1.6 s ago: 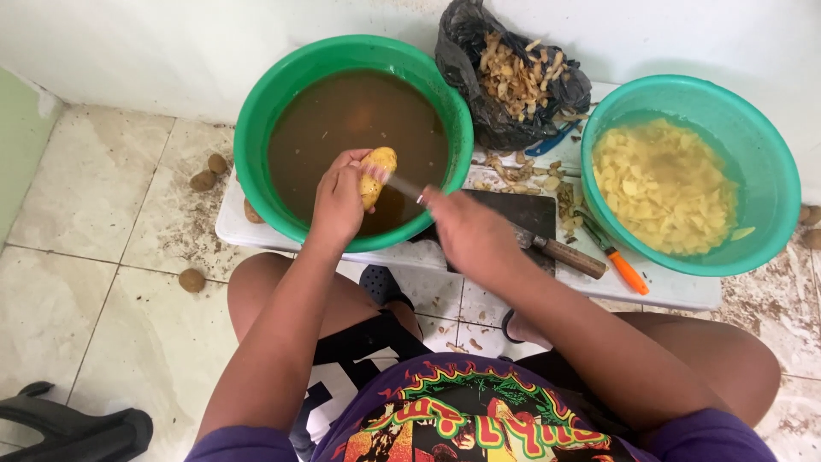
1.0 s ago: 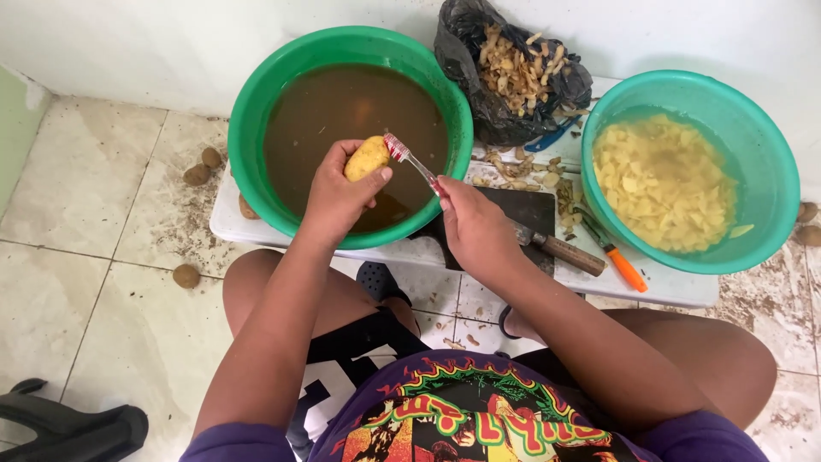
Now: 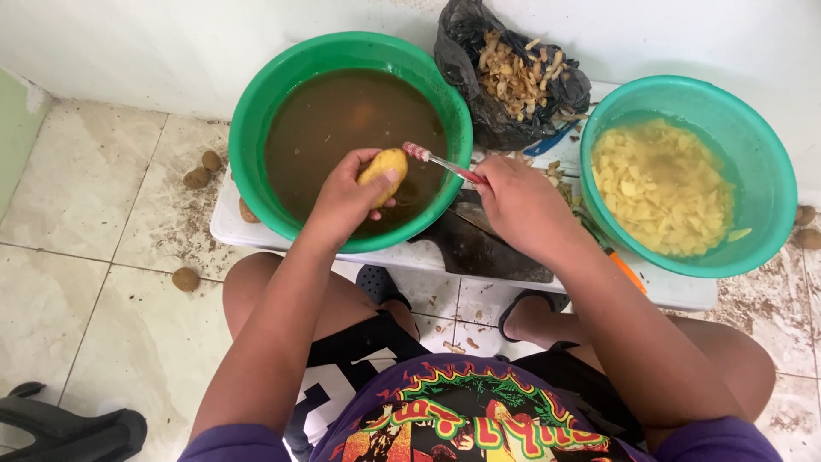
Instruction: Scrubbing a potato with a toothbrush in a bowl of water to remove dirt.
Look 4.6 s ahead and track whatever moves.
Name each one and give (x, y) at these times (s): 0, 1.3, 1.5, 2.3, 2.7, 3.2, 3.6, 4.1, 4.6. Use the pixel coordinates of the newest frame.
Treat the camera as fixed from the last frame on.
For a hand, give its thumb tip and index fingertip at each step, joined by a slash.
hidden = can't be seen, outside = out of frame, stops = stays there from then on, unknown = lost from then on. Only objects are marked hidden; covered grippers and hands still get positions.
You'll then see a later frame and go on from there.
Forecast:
red and white toothbrush: (452, 167) (431, 198) (424, 207) (435, 184) (423, 205) (438, 155) (454, 143) (464, 183) (423, 180)
left hand: (391, 176)/(381, 154) (401, 202)/(383, 157) (391, 192)/(371, 153) (397, 205)/(378, 142) (391, 200)/(382, 143) (386, 212)/(377, 175) (372, 171)/(377, 160) (357, 161)/(370, 153) (367, 161)/(378, 158)
right hand: (481, 186)/(480, 184) (441, 217)/(451, 217) (437, 228)/(439, 220) (446, 205)/(454, 199) (436, 226)/(440, 215) (456, 167)/(455, 170) (484, 156)/(476, 150) (478, 197)/(479, 192) (437, 195)/(433, 187)

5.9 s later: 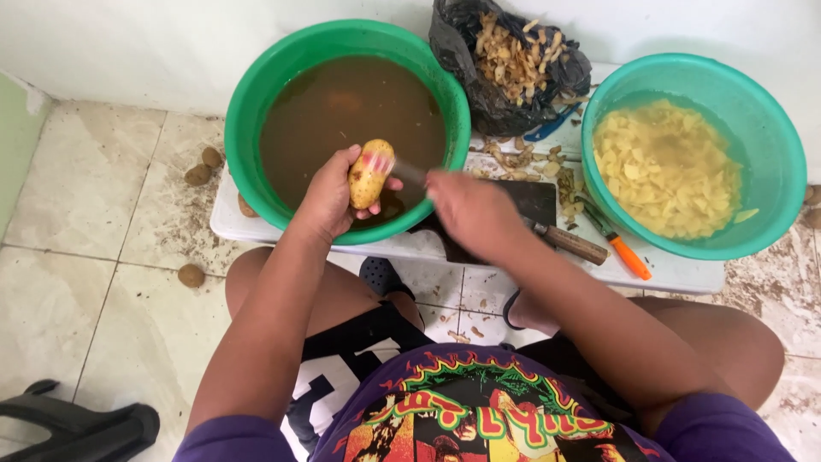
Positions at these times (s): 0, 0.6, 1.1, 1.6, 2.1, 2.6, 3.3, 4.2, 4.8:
yellow potato: (369, 175) (380, 178) (380, 177) (381, 175) (382, 176) (388, 172) (380, 155) (382, 155) (369, 150)
red and white toothbrush: (417, 177) (438, 164) (429, 174) (429, 171) (444, 163) (452, 159) (461, 154) (432, 161) (441, 172)
left hand: (360, 145)/(388, 166) (372, 156)/(394, 146) (372, 157)/(391, 145) (375, 155)/(392, 142) (372, 156)/(392, 147) (393, 187)/(377, 173) (396, 182)/(368, 140) (397, 184)/(366, 141) (375, 163)/(360, 123)
right hand: (432, 194)/(425, 183) (449, 182)/(448, 172) (440, 197)/(438, 183) (442, 189)/(440, 184) (455, 182)/(453, 176) (454, 160)/(450, 159) (483, 176)/(479, 169) (445, 185)/(448, 179) (454, 197)/(453, 185)

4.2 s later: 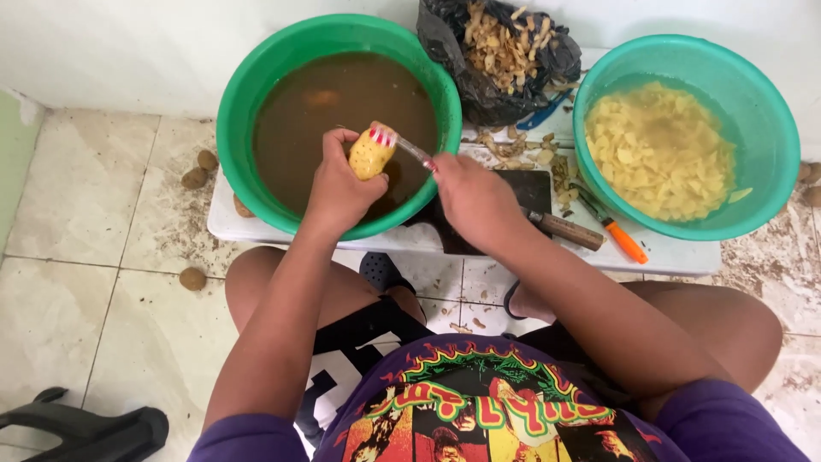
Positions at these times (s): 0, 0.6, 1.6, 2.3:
yellow potato: (371, 153) (358, 147) (350, 163) (346, 146)
red and white toothbrush: (421, 157) (430, 166) (407, 141) (479, 130)
left hand: (387, 181)/(355, 139) (363, 160)/(347, 121) (341, 161)/(349, 133) (371, 159)/(343, 133)
right hand: (435, 179)/(438, 174) (444, 191)/(443, 180) (421, 162)/(425, 154) (488, 153)/(491, 127)

